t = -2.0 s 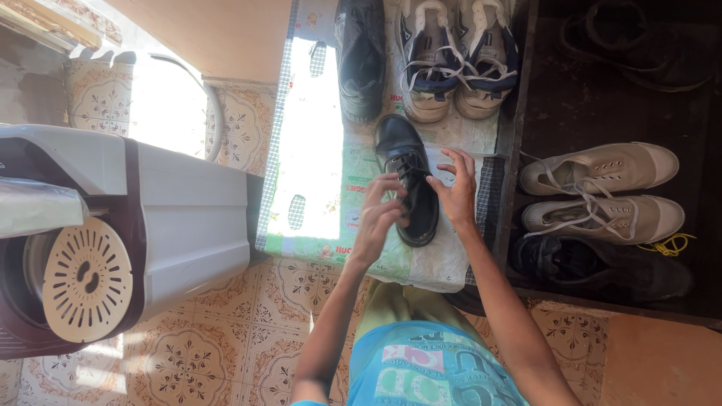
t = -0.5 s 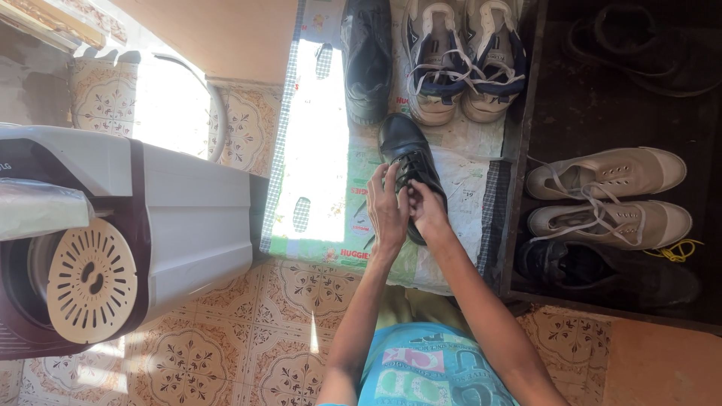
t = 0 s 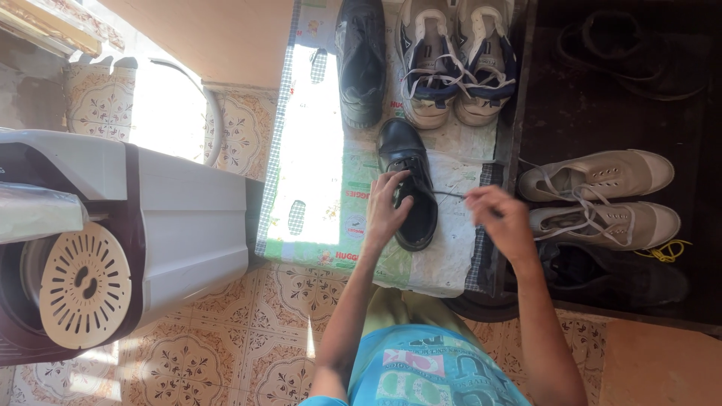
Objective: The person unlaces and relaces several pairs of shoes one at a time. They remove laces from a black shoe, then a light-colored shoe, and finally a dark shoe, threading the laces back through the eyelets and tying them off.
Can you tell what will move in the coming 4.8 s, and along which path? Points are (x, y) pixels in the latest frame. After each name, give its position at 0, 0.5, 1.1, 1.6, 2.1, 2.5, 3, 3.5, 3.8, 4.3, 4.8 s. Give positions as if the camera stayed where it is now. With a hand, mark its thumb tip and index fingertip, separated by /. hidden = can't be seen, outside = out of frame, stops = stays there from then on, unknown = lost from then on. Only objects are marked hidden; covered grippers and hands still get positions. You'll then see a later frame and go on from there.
left hand: (405, 194)/(402, 170) (407, 175)/(406, 181) (412, 175)/(410, 168) (423, 188)/(425, 189) (399, 190)/(397, 190) (404, 175)/(401, 182) (393, 172)/(384, 174) (409, 185)/(402, 170) (410, 184)/(406, 178) (397, 237)/(393, 244) (395, 162)/(393, 163)
right hand: (468, 210)/(470, 224) (428, 200)/(425, 163) (427, 180)/(430, 163) (434, 173)/(441, 156) (421, 176)/(422, 166) (418, 187)/(410, 165) (416, 183)/(413, 164) (417, 179)/(417, 168) (418, 178)/(416, 168) (419, 173)/(418, 162) (413, 180)/(409, 162)

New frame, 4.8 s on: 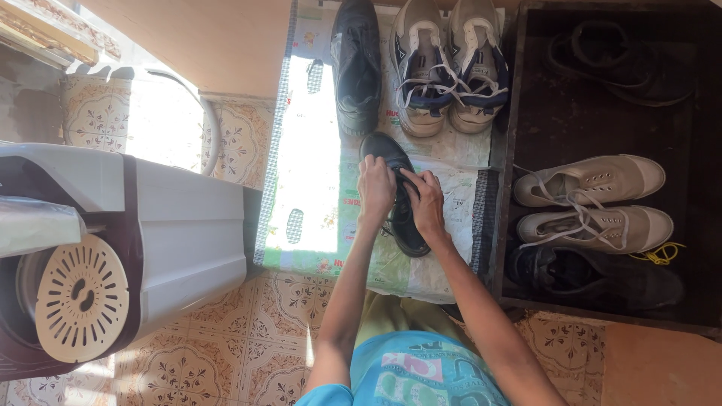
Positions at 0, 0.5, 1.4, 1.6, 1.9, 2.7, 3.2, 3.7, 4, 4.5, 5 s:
black leather shoe: (398, 192) (404, 212) (400, 189) (403, 188) (401, 190) (604, 140) (599, 134) stops
black leather shoe: (620, 63) (620, 63) (620, 63) (620, 63) (620, 63) (620, 63) (620, 82) (634, 86) (431, 178) (391, 194) (390, 200)
left hand: (388, 169)/(386, 170) (390, 165)/(396, 165) (408, 224)/(407, 219) (403, 219)/(392, 206) (393, 217)/(370, 191) (591, 110)/(624, 105) (579, 83)/(593, 74) (572, 132)/(562, 123) (435, 217)/(425, 210) (420, 235)/(412, 217) (397, 209)/(389, 208)
right hand: (406, 187)/(402, 169) (387, 198)/(390, 176) (420, 218)/(418, 219) (420, 229)/(418, 217) (432, 220)/(439, 198) (613, 232)/(640, 212) (552, 236)/(572, 210) (581, 214)/(592, 201) (475, 210)/(471, 194) (424, 219)/(419, 186) (424, 211)/(410, 179)

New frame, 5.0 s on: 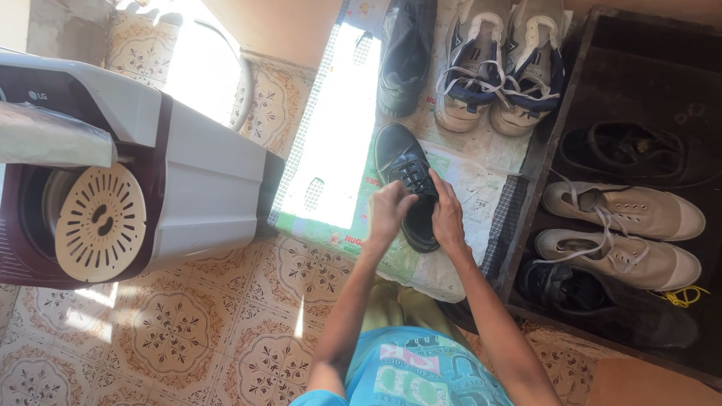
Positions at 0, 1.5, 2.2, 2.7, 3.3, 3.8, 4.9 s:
left hand: (415, 194)/(407, 193) (406, 198)/(414, 176) (424, 191)/(425, 181) (416, 199)/(416, 190) (423, 212)/(420, 205) (435, 232)/(433, 223) (399, 176)/(392, 167)
right hand: (441, 203)/(434, 168) (432, 184)/(433, 175) (429, 182)/(430, 161) (433, 179)/(443, 154) (435, 182)/(447, 161) (438, 181)/(448, 162) (426, 201)/(417, 191)

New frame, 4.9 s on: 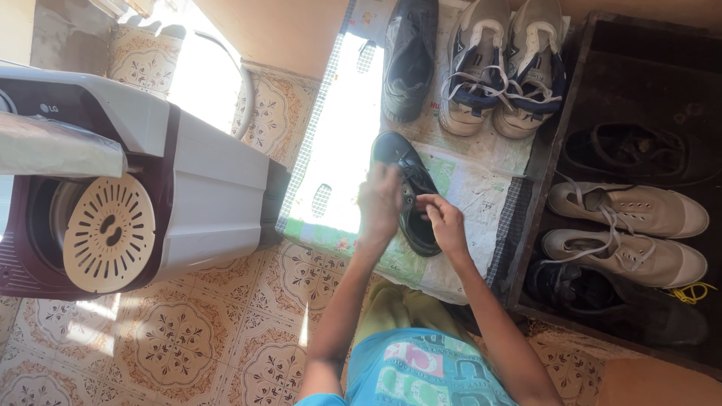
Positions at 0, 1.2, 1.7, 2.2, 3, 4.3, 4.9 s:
black leather shoe: (408, 192) (408, 192) (410, 193) (407, 193) (412, 192) (639, 123) (675, 100)
left hand: (400, 179)/(393, 170) (414, 180)/(408, 180) (423, 163)/(415, 136) (410, 179)/(408, 177) (421, 213)/(423, 207) (557, 117)/(607, 85) (640, 92)/(667, 76)
right hand: (427, 204)/(418, 194) (426, 191)/(424, 168) (425, 193)/(425, 173) (424, 192)/(423, 171) (459, 210)/(453, 211) (567, 237)/(581, 223) (559, 238)/(565, 227)

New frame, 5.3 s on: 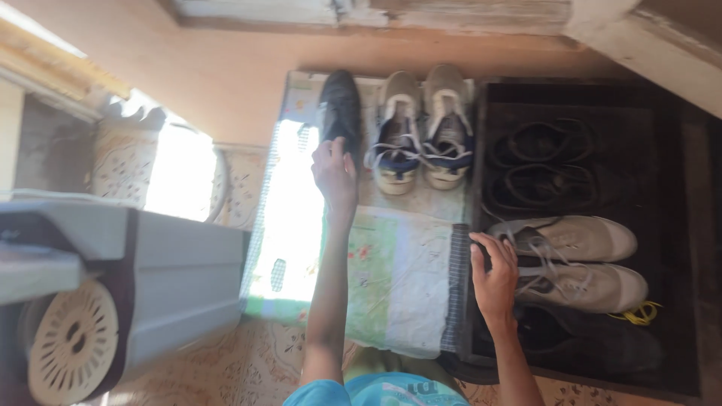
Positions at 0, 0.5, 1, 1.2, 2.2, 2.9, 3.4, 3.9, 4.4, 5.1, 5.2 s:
dark grey sneaker: (341, 122) (345, 154) (363, 254) (359, 258) (356, 263) (356, 263) (363, 258) (376, 256) (387, 252) (381, 250) (380, 250)
long black shoelace: hidden hidden hidden hidden (379, 239) (363, 235) (330, 213) (353, 232) stops
left hand: (354, 156)/(345, 137) (329, 167)/(327, 162) (369, 282)/(348, 261) (353, 262)/(344, 242) (284, 221)/(290, 209) (338, 260)/(337, 243) (284, 203)/(287, 196) (344, 251)/(347, 246) (348, 275)/(350, 270) (354, 277)/(340, 254) (349, 269)/(335, 249)
right hand: (474, 247)/(474, 237) (401, 246)/(401, 232) (395, 277)/(387, 252) (391, 275)/(386, 252) (402, 246)/(410, 216) (369, 256)/(372, 252) (393, 275)/(388, 247) (394, 226)/(370, 219) (370, 277)/(367, 270) (366, 268)/(364, 268) (375, 260)/(372, 257)

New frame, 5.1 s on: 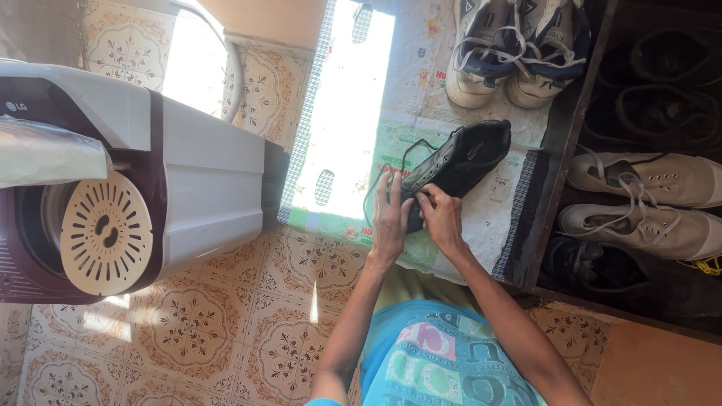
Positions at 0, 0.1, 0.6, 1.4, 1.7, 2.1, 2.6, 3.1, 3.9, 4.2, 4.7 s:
dark grey sneaker: (447, 173) (448, 173) (443, 193) (437, 191) (437, 191) (437, 191) (437, 191) (435, 193) (438, 195) (434, 207) (439, 202)
long black shoelace: (408, 156) (412, 155) (551, 157) (456, 158) (466, 137) (416, 150) (394, 159) (374, 149) (368, 161) (383, 147) (398, 138)
left hand: (409, 199)/(398, 173) (403, 191)/(393, 167) (392, 147)/(393, 127) (446, 159)/(445, 156) (332, 119)/(333, 120) (445, 183)/(442, 157) (384, 183)/(383, 161) (377, 185)/(377, 176) (400, 203)/(406, 188) (410, 192)/(413, 185) (436, 220)/(430, 186)
right hand: (420, 192)/(417, 191) (434, 184)/(430, 180) (717, 143)/(701, 147) (452, 166)/(456, 135) (640, 162)/(625, 163) (483, 182)/(490, 175) (433, 188)/(425, 183) (449, 200)/(448, 191) (429, 189)/(421, 187) (424, 192)/(422, 182) (436, 177)/(435, 175)

